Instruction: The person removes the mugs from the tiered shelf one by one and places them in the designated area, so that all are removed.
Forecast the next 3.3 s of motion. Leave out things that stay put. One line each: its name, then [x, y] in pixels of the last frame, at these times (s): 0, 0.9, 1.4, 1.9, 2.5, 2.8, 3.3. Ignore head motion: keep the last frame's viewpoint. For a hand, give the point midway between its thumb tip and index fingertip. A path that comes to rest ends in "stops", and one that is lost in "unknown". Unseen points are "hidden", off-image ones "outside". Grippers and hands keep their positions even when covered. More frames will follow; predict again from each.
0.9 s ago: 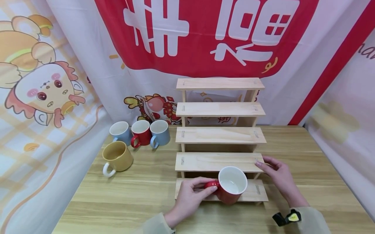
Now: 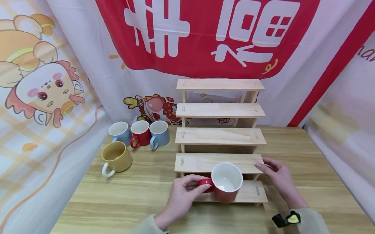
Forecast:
red mug with white interior: [226, 183] [176, 156] [147, 145] [143, 150] [139, 156] stops
left hand: [206, 183] [156, 163] [130, 155] [129, 159] [128, 163] stops

